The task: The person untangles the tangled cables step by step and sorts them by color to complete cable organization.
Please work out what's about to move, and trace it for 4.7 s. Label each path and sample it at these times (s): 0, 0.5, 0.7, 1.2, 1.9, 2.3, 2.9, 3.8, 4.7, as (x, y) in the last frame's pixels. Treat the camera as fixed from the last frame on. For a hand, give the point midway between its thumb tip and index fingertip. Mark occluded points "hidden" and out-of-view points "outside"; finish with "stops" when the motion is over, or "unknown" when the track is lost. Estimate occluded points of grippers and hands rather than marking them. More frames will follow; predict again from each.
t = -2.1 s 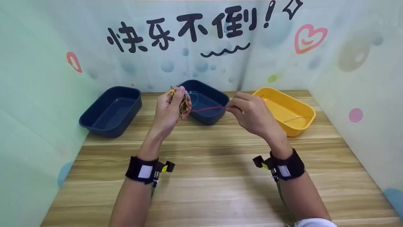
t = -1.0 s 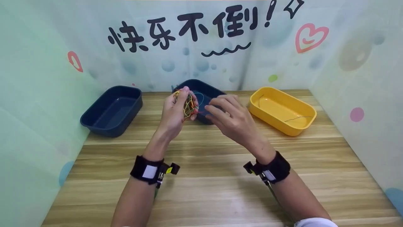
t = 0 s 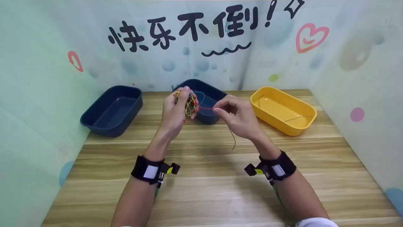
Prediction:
tangled bundle of colored cables: (190, 105) (175, 99) (165, 96) (161, 97) (166, 97) (176, 101) (194, 109) (196, 112) (184, 104)
red cable: (215, 109) (220, 112) (224, 107) (204, 77) hidden hidden hidden hidden hidden
green cable: (201, 95) (186, 88) (174, 83) (171, 82) (176, 86) (188, 91) (207, 102) (208, 109) (211, 106)
left hand: (189, 89) (173, 84) (163, 81) (160, 80) (165, 82) (176, 86) (196, 96) (199, 100) (185, 91)
right hand: (214, 106) (221, 108) (223, 103) (207, 76) (201, 97) (207, 87) (210, 99) (212, 104) (227, 95)

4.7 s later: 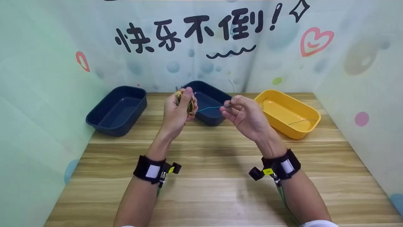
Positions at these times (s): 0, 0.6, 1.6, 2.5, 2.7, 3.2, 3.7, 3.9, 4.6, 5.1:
tangled bundle of colored cables: (190, 105) (191, 105) (195, 108) (187, 103) (186, 103) (174, 100) (178, 101) (180, 102) (185, 105) (195, 110)
green cable: (215, 107) (219, 107) (215, 110) (216, 109) (216, 110) (237, 100) (279, 101) (281, 111) (287, 115) (294, 120)
left hand: (191, 92) (192, 93) (196, 95) (188, 91) (186, 90) (175, 87) (178, 88) (180, 89) (183, 91) (192, 95)
right hand: (232, 97) (228, 96) (210, 111) (225, 104) (226, 105) (246, 98) (279, 94) (280, 102) (271, 94) (234, 99)

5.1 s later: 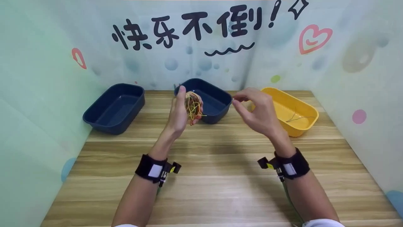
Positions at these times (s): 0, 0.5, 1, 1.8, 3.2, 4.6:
tangled bundle of colored cables: (193, 107) (198, 110) (202, 113) (199, 111) (193, 106) (193, 107)
green cable: hidden hidden hidden (212, 105) (213, 107) (204, 110)
left hand: (190, 92) (195, 96) (201, 99) (199, 99) (194, 96) (191, 94)
right hand: (233, 96) (211, 102) (209, 104) (214, 103) (219, 100) (210, 106)

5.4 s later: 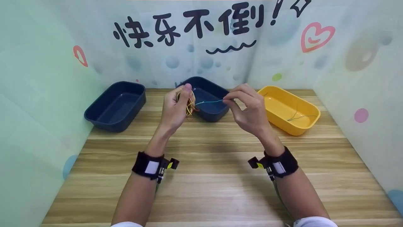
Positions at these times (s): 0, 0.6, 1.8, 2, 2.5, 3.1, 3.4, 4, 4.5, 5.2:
tangled bundle of colored cables: (190, 103) (185, 99) (162, 95) (160, 94) (164, 95) (170, 97) (173, 99) (189, 104) (201, 111) (210, 109)
green cable: (212, 101) (211, 100) (212, 96) (235, 95) (285, 77) (281, 98) (277, 101) (282, 106) stops
left hand: (189, 91) (180, 88) (155, 85) (152, 84) (157, 84) (166, 85) (169, 85) (184, 87) (195, 86) (202, 89)
right hand: (223, 96) (226, 95) (244, 93) (253, 87) (298, 84) (297, 99) (288, 102) (235, 93) (202, 100) (214, 101)

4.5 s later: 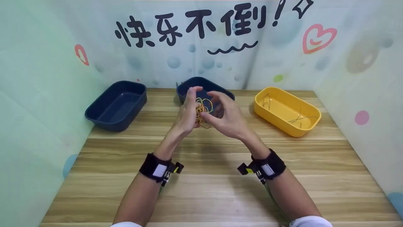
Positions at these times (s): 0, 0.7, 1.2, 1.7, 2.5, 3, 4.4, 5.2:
tangled bundle of colored cables: (202, 111) (212, 109) (221, 101) (220, 103) (219, 108) (217, 111) (228, 108) (232, 99)
yellow cable: hidden hidden hidden hidden hidden hidden (215, 108) (215, 90)
left hand: (197, 86) (204, 89) (211, 99) (208, 98) (210, 102) (207, 100) (204, 111) (203, 94)
right hand: (204, 101) (216, 101) (226, 94) (222, 96) (221, 102) (222, 105) (231, 99) (234, 92)

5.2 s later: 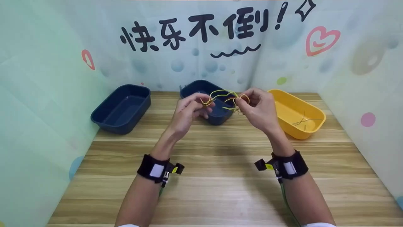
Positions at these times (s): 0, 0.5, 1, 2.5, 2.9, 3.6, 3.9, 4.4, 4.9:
tangled bundle of colored cables: (234, 102) (235, 101) (237, 107) (239, 112) (243, 108) (258, 101) (263, 98) stops
yellow cable: (217, 93) (219, 92) (218, 101) (209, 98) (204, 94) (174, 91) (186, 88) (194, 76) (206, 91)
left hand: (205, 97) (208, 102) (201, 100) (174, 89) (167, 87) (161, 85) (162, 80) (180, 68) (201, 88)

